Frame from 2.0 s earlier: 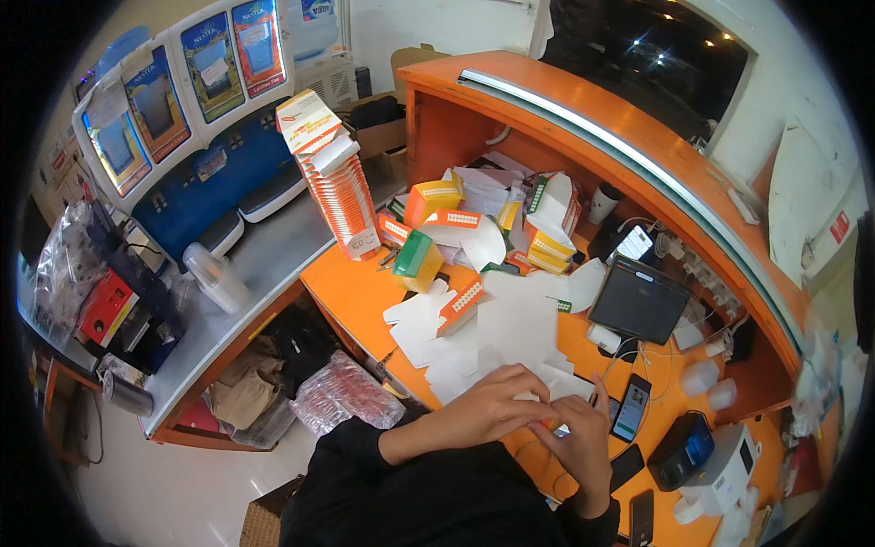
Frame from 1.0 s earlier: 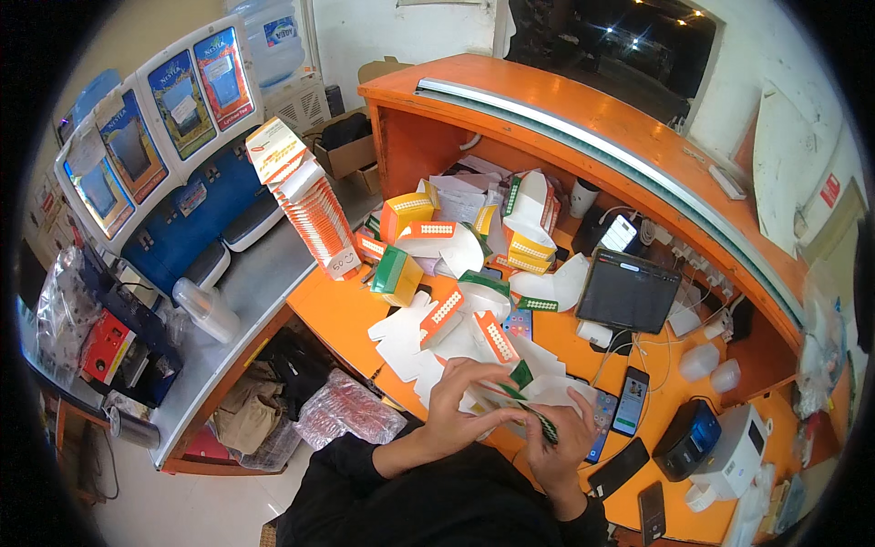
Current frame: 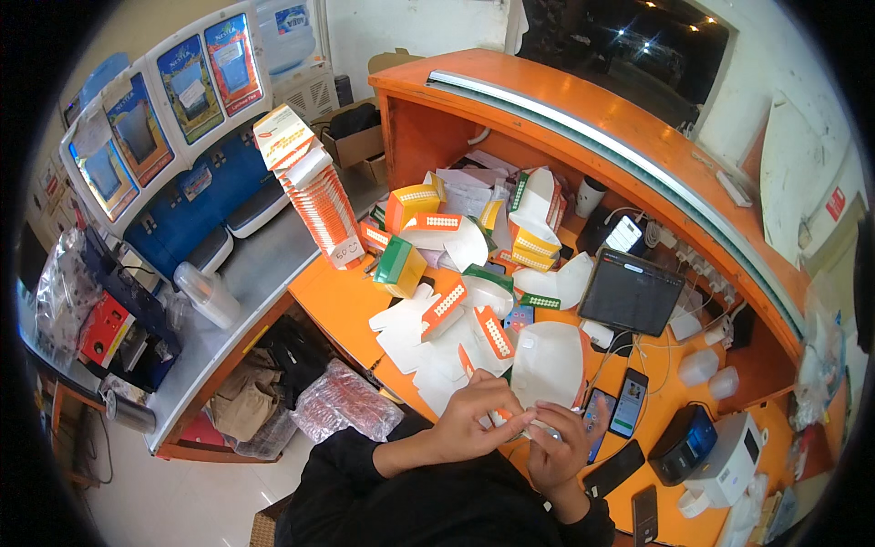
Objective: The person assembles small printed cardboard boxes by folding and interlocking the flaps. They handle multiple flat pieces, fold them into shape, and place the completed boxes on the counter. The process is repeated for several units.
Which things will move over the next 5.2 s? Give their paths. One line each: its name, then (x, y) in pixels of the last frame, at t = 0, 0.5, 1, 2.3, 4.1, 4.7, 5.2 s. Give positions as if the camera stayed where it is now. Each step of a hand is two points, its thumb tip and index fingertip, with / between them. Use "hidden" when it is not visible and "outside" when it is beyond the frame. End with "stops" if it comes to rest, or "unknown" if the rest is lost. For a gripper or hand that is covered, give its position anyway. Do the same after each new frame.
printed cardboard food box with green end: (543, 380) (538, 388) (553, 393) (537, 427) (522, 355) (538, 409) (633, 356)
left hand: (530, 419)/(519, 421) (518, 431)/(521, 427) (520, 434)/(523, 432) (541, 419)/(530, 411) (541, 408)/(540, 394) (551, 400)/(562, 380) (410, 344)/(406, 323)
right hand: (525, 428)/(532, 431) (534, 431)/(539, 430) (536, 440)/(536, 436) (587, 401)/(585, 396) (555, 409)/(567, 406) (568, 388)/(576, 361) (511, 381)/(526, 365)

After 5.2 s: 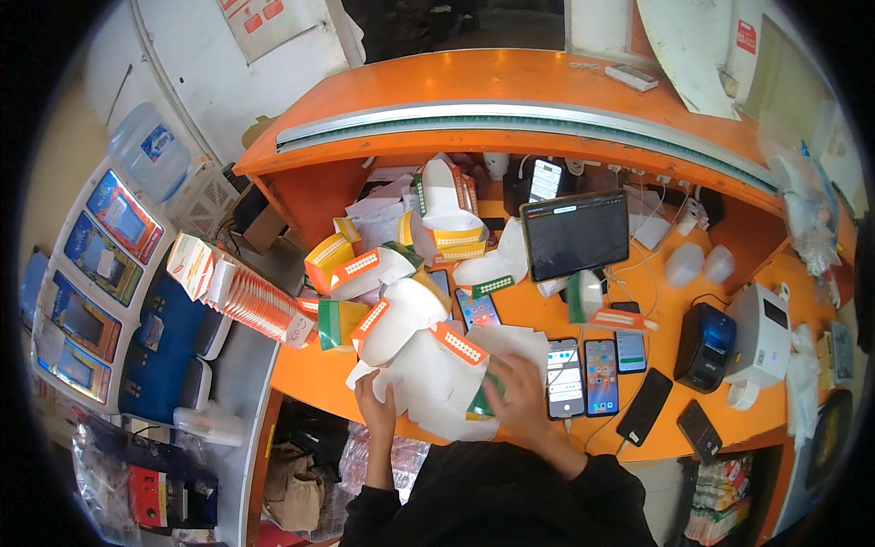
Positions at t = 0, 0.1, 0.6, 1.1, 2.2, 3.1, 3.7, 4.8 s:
printed cardboard food box with green end: (599, 304) (619, 317) stops
printed cardboard food box with yellow side: hidden hidden (462, 383) (460, 391) (459, 399) (444, 397) (467, 368) (453, 371)
open folded cardboard box, green and yellow: (451, 366) (455, 364) (511, 311) stops
left hand: (392, 385)/(379, 368) (395, 392)/(383, 374) (422, 382)/(402, 360) (436, 386)/(419, 365) (450, 380)/(442, 394) (421, 394)/(427, 388) (454, 393)/(452, 375) (477, 390)/(473, 383)
right hand: (490, 383)/(495, 363) (465, 416)/(467, 405) (472, 398)/(466, 378) (456, 388)/(456, 375) (470, 409)/(468, 407) (447, 417)/(443, 403) (472, 416)/(487, 377) (491, 390)/(503, 389)

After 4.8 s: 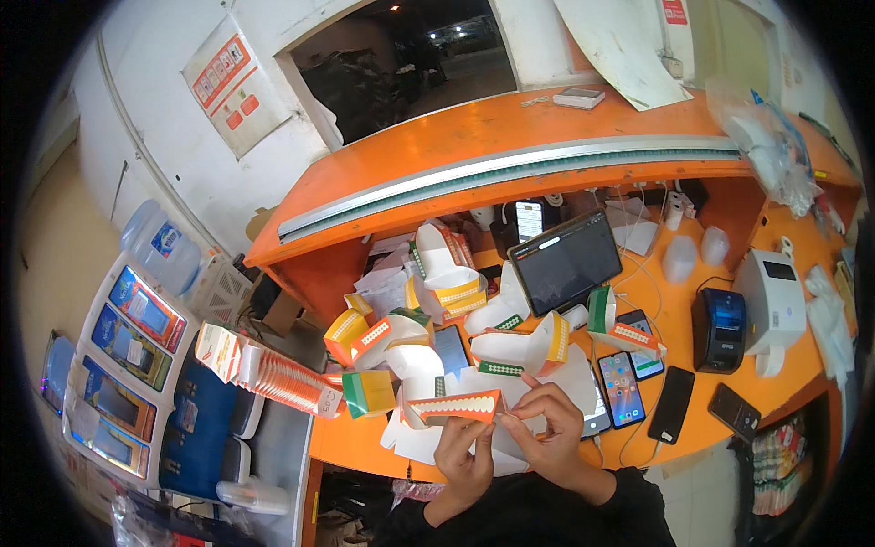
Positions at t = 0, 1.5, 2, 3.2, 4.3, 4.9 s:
printed cardboard food box with yellow side: (462, 408) (503, 420) (448, 396) (443, 413) (412, 375) (407, 433)
left hand: (492, 424)/(487, 417) (498, 450)/(491, 434) (422, 409)/(403, 391) (436, 424)/(430, 406) (450, 423)/(443, 422) (450, 437)/(441, 427)
right hand: (502, 420)/(512, 417) (518, 417)/(528, 390) (500, 430)/(487, 415) (506, 424)/(507, 420) (483, 446)/(481, 423) (499, 444)/(502, 435)

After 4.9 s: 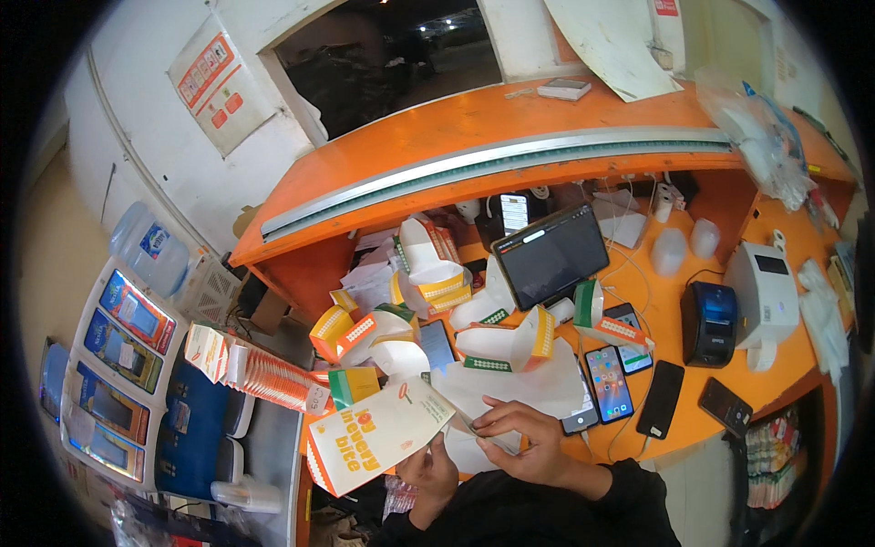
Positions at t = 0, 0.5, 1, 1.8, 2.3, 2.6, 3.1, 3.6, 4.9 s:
printed cardboard food box with yellow side: (390, 431) (399, 436) (404, 433) (516, 384) (508, 394) (498, 402) (489, 390) (466, 422) (444, 354)
left hand: (434, 434)/(424, 424) (452, 441)/(445, 425) (455, 422)/(445, 410) (453, 442)/(471, 425) (476, 422)/(474, 427) (482, 434)/(483, 435) (469, 417)/(468, 399) (456, 410)/(456, 402) (464, 418)/(437, 398)
right hand: (480, 442)/(483, 433) (483, 449)/(487, 443) (471, 448)/(465, 410) (501, 438)/(503, 419) (499, 443)/(491, 440) (496, 439)/(492, 419) (505, 416)/(518, 396) (500, 412)/(501, 405) (478, 435)/(472, 409)

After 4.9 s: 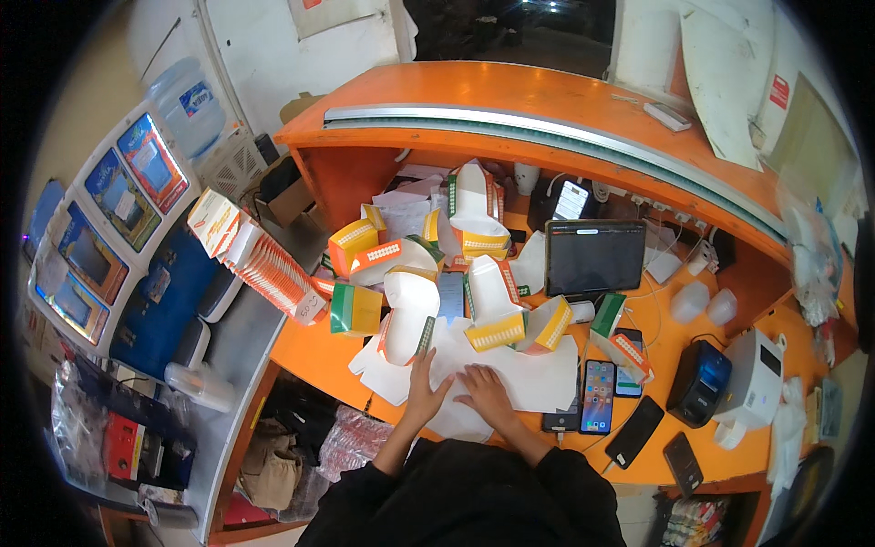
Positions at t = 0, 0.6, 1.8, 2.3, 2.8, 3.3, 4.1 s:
printed cardboard food box with slogan lid: (479, 383) (473, 382) (499, 397) (478, 412) (522, 397) (479, 384) (476, 371)
left hand: (453, 377)/(433, 348) (440, 373)/(419, 347) (488, 408)/(481, 406) (476, 402)/(463, 404) (501, 413)/(511, 404) (488, 399)/(482, 396) (502, 386)/(501, 372)
right hand: (457, 399)/(461, 371) (482, 372)/(481, 364) (491, 417)/(492, 409) (476, 428)/(483, 413) (529, 392)/(549, 349) (530, 412)/(533, 402) (517, 381)/(521, 374)

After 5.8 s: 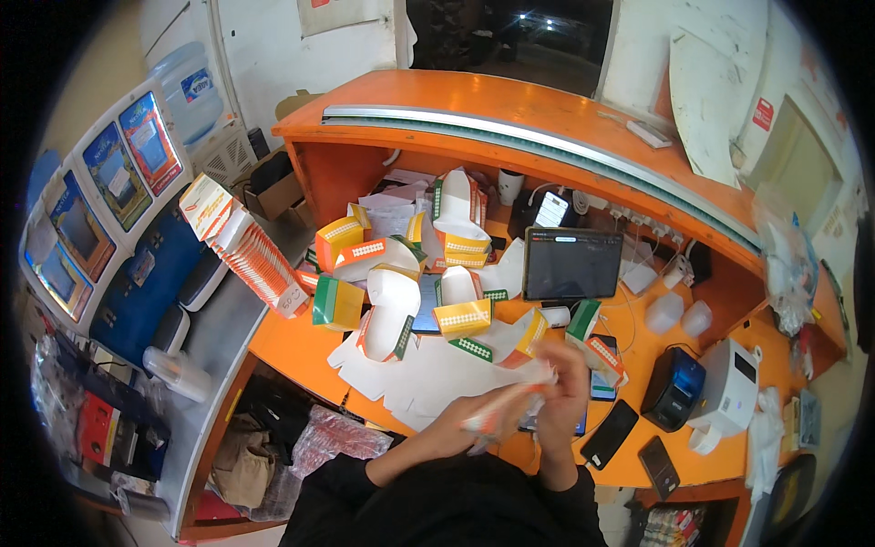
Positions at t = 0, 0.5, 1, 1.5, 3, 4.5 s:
printed cardboard food box with slogan lid: (506, 408) (450, 392) (473, 355) (469, 343) (473, 300) (502, 378)
left hand: (503, 417)/(511, 378) (402, 343)/(427, 352) (452, 338)/(455, 326) (463, 357)/(470, 346) (467, 355)/(465, 343) (461, 395)/(482, 398)
right hand: (551, 392)/(550, 353) (454, 415)/(480, 350) (524, 375)/(529, 366) (548, 365)/(557, 360) (486, 382)/(507, 360) (484, 418)/(483, 387)

